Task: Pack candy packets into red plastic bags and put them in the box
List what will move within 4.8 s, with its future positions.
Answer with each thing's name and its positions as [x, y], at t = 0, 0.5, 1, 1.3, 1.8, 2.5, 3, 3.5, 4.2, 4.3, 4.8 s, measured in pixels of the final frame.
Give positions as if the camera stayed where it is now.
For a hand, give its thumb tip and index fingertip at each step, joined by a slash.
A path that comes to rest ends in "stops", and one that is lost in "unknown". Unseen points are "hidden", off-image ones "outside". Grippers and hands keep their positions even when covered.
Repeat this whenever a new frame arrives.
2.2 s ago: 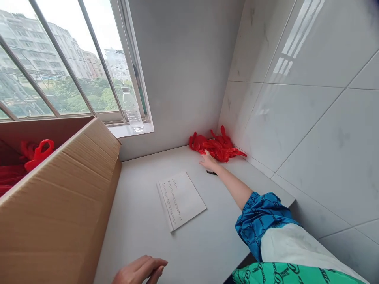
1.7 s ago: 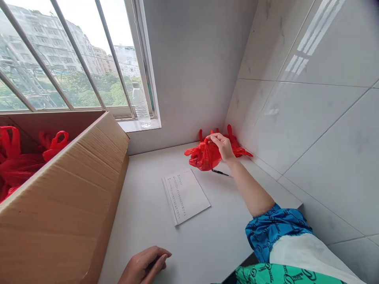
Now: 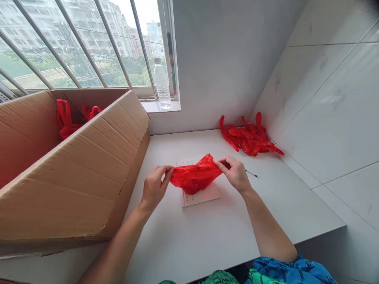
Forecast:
red plastic bag: [195, 177] [194, 179] [202, 183] [196, 185] [197, 183] [192, 186] [193, 180] [188, 188] [192, 185] stops
red packet with gold characters: hidden hidden hidden hidden hidden [200, 183] [204, 170] [200, 177] [196, 184] [196, 185] [201, 184]
left hand: [174, 172]/[176, 173] [178, 169]/[179, 169] [184, 191]/[197, 189] [179, 211]/[178, 219] [185, 192]/[186, 193] [184, 198]/[185, 184] [193, 191]/[192, 182] [191, 182]/[193, 175] [187, 178]/[188, 181] [186, 178]/[186, 185] [193, 184]/[187, 189]
right hand: [215, 165]/[216, 168] [218, 164]/[218, 161] [215, 173]/[213, 173] [215, 188]/[212, 180] [206, 185]/[206, 176] [200, 195]/[201, 173] [206, 176]/[202, 164] [207, 169]/[200, 177] [202, 174]/[199, 176] [201, 174]/[198, 174] [206, 168]/[205, 174]

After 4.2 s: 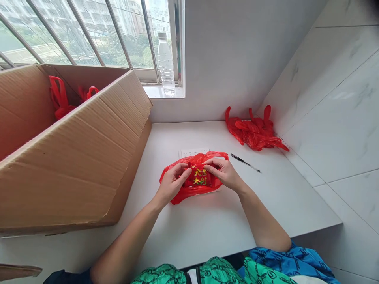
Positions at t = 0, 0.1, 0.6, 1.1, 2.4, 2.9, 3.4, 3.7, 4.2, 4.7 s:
red packet with gold characters: [200, 176] [199, 177] [205, 176] [206, 176] [205, 170] [203, 173] [200, 176] [198, 178] stops
left hand: [190, 169]/[190, 172] [190, 169]/[188, 176] [196, 176]/[190, 179] [198, 178]/[190, 182] [189, 170]/[186, 164] [190, 172]/[186, 176] [187, 171]/[189, 163] [190, 174]/[193, 173] [190, 174]/[194, 168] [191, 175]/[192, 167]
right hand: [206, 166]/[202, 168] [205, 166]/[201, 166] [210, 160]/[209, 166] [210, 161]/[208, 167] [214, 159]/[212, 162] [198, 172]/[197, 176] [195, 178]/[195, 177] [200, 168]/[197, 171] [201, 167]/[203, 173] [210, 170]/[212, 178]

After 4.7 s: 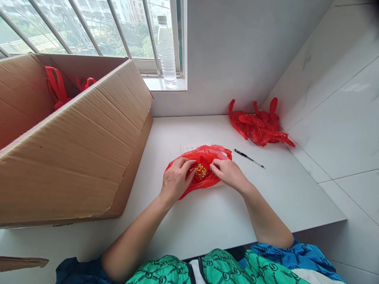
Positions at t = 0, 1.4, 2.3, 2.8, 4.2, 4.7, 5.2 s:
red plastic bag: [200, 168] [200, 168] [200, 168] [200, 168] [200, 168] [200, 168] [191, 172]
dark candy packet: [182, 176] [182, 176] [179, 175] [178, 174] [189, 164] [193, 166] [203, 164]
left hand: [193, 170]/[194, 161] [194, 168]/[194, 160] [188, 164]/[189, 171] [182, 177]/[181, 168] [183, 162]/[182, 161] [192, 170]/[191, 164] [168, 163]/[169, 162]
right hand: [212, 164]/[215, 173] [206, 165]/[199, 164] [206, 160]/[205, 166] [207, 160]/[207, 166] [198, 170]/[195, 168] [202, 170]/[196, 164] [217, 160]/[212, 152]

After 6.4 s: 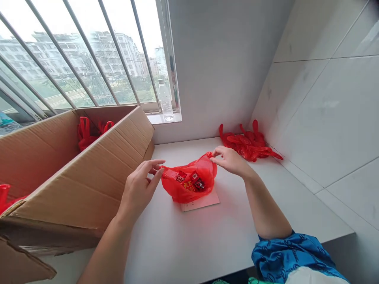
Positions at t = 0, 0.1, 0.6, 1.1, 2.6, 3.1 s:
red plastic bag: [189, 181] [189, 175] [183, 179] [187, 182] [188, 190] [190, 194]
left hand: [163, 168]/[164, 162] [155, 157]/[155, 152] [183, 147]/[183, 140] [186, 164]/[185, 153] [177, 177]/[180, 176] [193, 190]/[193, 178]
right hand: [213, 159]/[215, 160] [217, 145]/[218, 148] [187, 169]/[187, 144] [196, 154]/[191, 152] [215, 192]/[214, 169] [194, 195]/[194, 180]

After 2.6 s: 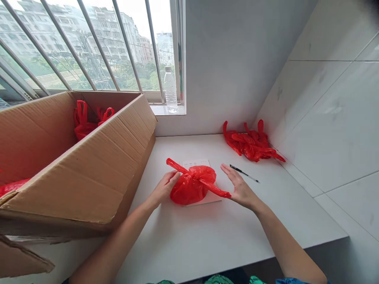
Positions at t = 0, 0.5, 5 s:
red plastic bag: [192, 185] [192, 190] [59, 152]
red plastic bag: [236, 141] [236, 141] [210, 146]
left hand: [180, 171]/[183, 171] [194, 186]/[195, 174] [158, 211]/[167, 205]
right hand: [219, 189]/[219, 166] [195, 191]/[195, 175] [223, 141]/[219, 139]

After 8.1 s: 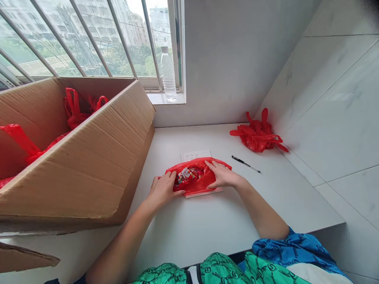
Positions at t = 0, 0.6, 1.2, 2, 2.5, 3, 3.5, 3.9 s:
small red and white candy packet: [185, 175] [185, 175] [185, 175] [186, 172] [183, 179] [180, 182] stops
red candy packet with round logo: [194, 174] [194, 174] [194, 174] [194, 174] [194, 174] [193, 172] [185, 171] [191, 175]
left hand: [184, 190]/[178, 181] [190, 178]/[188, 177] [191, 183]/[186, 170] [185, 172]/[184, 181] [183, 177]/[184, 178] [184, 175]/[184, 173] [183, 173]/[184, 170] [188, 179]/[188, 176]
right hand: [209, 189]/[207, 162] [205, 172]/[202, 167] [205, 171]/[202, 166] [195, 170]/[196, 176] [202, 168]/[199, 166] [197, 171]/[195, 173] [195, 175]/[193, 171] [193, 171]/[198, 177]

